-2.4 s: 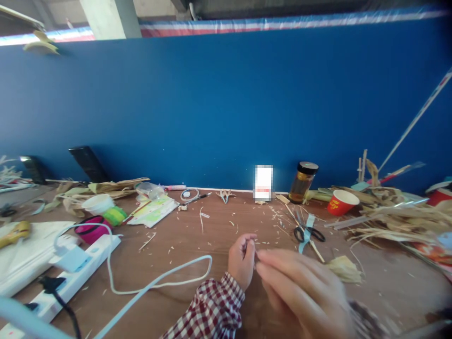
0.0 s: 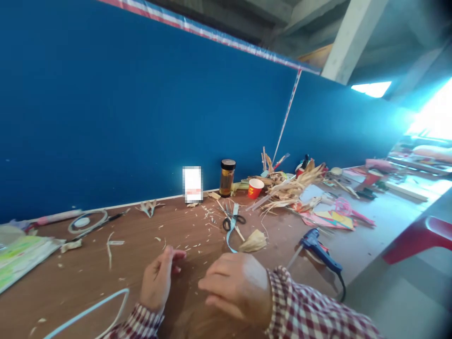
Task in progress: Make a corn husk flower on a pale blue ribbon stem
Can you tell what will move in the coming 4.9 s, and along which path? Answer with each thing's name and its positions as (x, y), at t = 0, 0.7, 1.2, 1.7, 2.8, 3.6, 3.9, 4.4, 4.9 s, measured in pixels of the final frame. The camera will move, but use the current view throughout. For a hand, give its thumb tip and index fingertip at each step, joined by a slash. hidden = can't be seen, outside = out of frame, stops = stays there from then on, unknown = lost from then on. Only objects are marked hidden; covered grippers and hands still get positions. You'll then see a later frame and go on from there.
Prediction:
thin corn husk strip: hidden hidden hidden hidden (254, 213) hidden hidden hidden (186, 227)
left hand: (173, 249)/(183, 255) (179, 251)/(184, 252) (181, 252)/(184, 253) (182, 251)/(185, 254) (187, 255)/(191, 254) (152, 241)/(159, 240) (148, 237)/(151, 234) (149, 214)/(143, 213) (148, 212)/(141, 212)
right hand: (207, 304)/(199, 290) (299, 189)/(292, 187) (288, 204)/(289, 200) (301, 198)/(300, 200) (249, 229)/(249, 230) (163, 271)/(156, 268) (204, 225)/(201, 230) (190, 235)/(189, 230) (188, 237)/(186, 233)

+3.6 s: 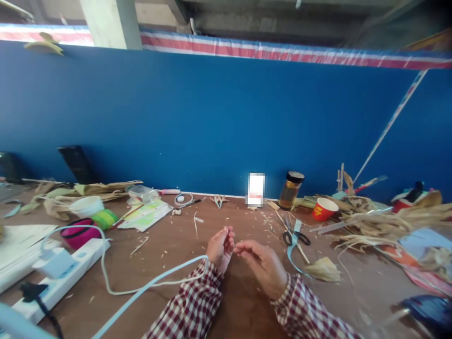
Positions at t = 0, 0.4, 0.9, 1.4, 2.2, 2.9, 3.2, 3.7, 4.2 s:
corn husk flower with pale blue stem: (218, 201) (218, 201) (218, 201) (219, 199) (215, 197) (228, 202) (235, 215) (225, 216) (228, 216)
thin corn husk strip: hidden hidden hidden (253, 225) (253, 224) (253, 226) (253, 225) (252, 228) (250, 235)
left hand: (227, 226)/(232, 228) (223, 222)/(224, 221) (220, 204)/(216, 202) (219, 203)/(214, 201) (215, 199)/(211, 198) (231, 208)/(231, 208) (237, 221)/(240, 221) (229, 221)/(229, 220) (233, 222)/(232, 220)
right hand: (245, 252)/(238, 247) (273, 228)/(267, 232) (259, 233)/(255, 229) (256, 234)/(252, 230) (256, 235)/(252, 231) (257, 236)/(253, 235) (257, 236)/(253, 234) (257, 237)/(252, 235) (254, 244)/(250, 242)

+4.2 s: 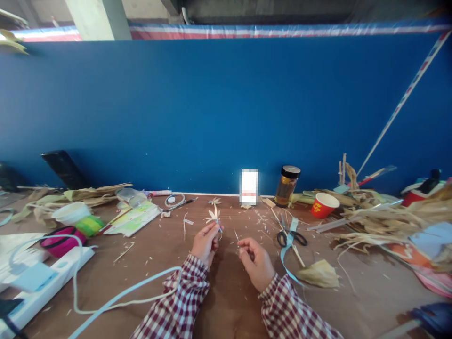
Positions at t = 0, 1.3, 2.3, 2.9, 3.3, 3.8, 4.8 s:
corn husk flower with pale blue stem: (215, 218) (207, 219) (209, 217) (217, 220) (221, 223) (222, 223) (218, 223)
thin corn husk strip: (237, 238) hidden hidden hidden (234, 245) stops
left hand: (220, 224)/(221, 222) (210, 223)/(212, 221) (215, 222)/(213, 223) (224, 226)/(223, 229) (227, 229)/(225, 232) stops
right hand: (241, 249)/(238, 246) (233, 261)/(228, 258) (234, 259)/(228, 258) (233, 254)/(231, 260) (234, 252)/(233, 260) stops

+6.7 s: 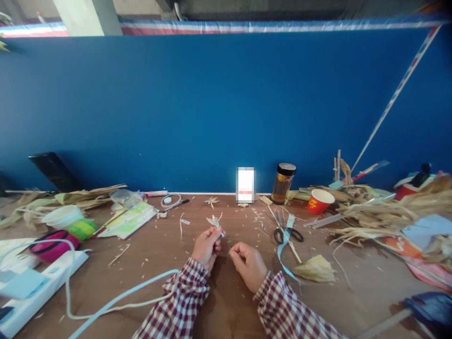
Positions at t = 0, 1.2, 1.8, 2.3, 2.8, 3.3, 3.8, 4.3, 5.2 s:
corn husk flower with pale blue stem: (215, 222) (217, 223) (220, 223) (224, 224) (218, 223) (214, 222) stops
left hand: (223, 227)/(223, 233) (224, 228)/(223, 234) (228, 230)/(227, 234) (234, 236)/(230, 229) (224, 228)/(224, 228) (219, 227)/(219, 230) stops

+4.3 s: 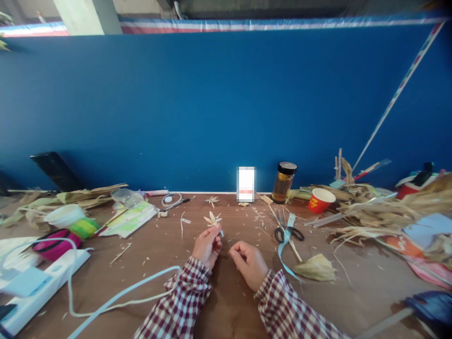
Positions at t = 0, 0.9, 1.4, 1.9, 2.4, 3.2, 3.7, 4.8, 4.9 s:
corn husk flower with pale blue stem: (214, 220) (214, 221) (213, 221) (199, 215) (204, 199) stops
left hand: (220, 226)/(219, 228) (220, 226)/(220, 229) (217, 225)/(218, 227) (208, 215)/(209, 217) (204, 200)/(201, 199) (230, 234)/(228, 235) (210, 228)/(209, 224) (238, 245)/(238, 244) (238, 245)/(238, 244)
right hand: (231, 250)/(232, 258) (231, 250)/(232, 259) (231, 250)/(232, 259) (232, 247)/(233, 256) (233, 245)/(233, 254) (231, 251)/(228, 246) (233, 244)/(232, 244) (240, 252)/(239, 246) (240, 253)/(239, 248)

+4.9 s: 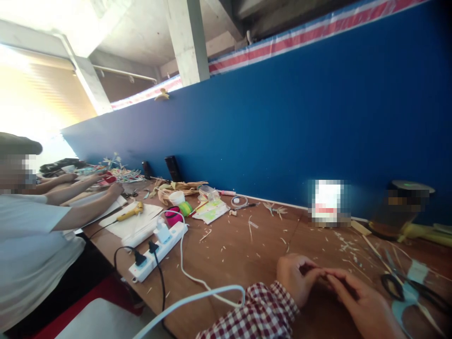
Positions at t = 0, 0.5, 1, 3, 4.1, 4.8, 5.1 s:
right hand: (327, 280)/(323, 273) (327, 280)/(325, 275) (326, 282)/(327, 277) (331, 280)/(332, 291) (329, 281)/(328, 287) stops

